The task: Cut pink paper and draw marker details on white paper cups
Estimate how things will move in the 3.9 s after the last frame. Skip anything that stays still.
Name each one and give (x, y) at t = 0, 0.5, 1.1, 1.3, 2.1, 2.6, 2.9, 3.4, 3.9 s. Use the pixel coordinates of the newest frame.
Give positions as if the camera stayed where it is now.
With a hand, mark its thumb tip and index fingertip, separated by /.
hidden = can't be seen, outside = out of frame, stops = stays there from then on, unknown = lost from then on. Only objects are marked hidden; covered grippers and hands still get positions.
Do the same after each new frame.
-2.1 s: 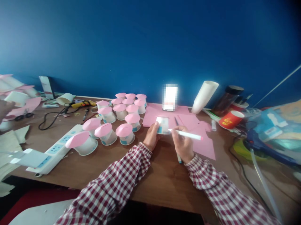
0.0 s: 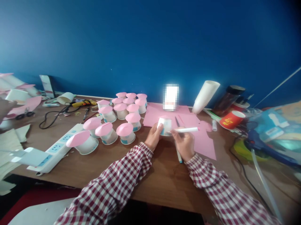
white marker with pink end: (185, 130) (183, 133) (183, 135) (183, 135) (183, 135) (189, 135) (191, 134) (189, 135) (184, 136)
right hand: (171, 129)/(171, 133) (169, 131)/(169, 131) (170, 132)/(171, 133) (169, 132)/(172, 134) (169, 132)/(171, 134) (174, 130)/(176, 132) (178, 129)/(179, 129) (176, 130)/(177, 130) (171, 132)/(172, 132)

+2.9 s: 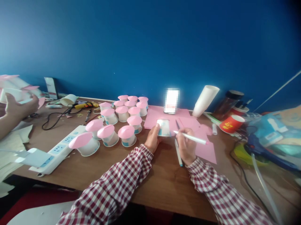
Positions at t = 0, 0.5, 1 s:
white marker with pink end: (191, 137) (190, 138) (185, 139)
right hand: (179, 132)/(180, 132) (177, 133)/(177, 133) (172, 135)/(173, 135)

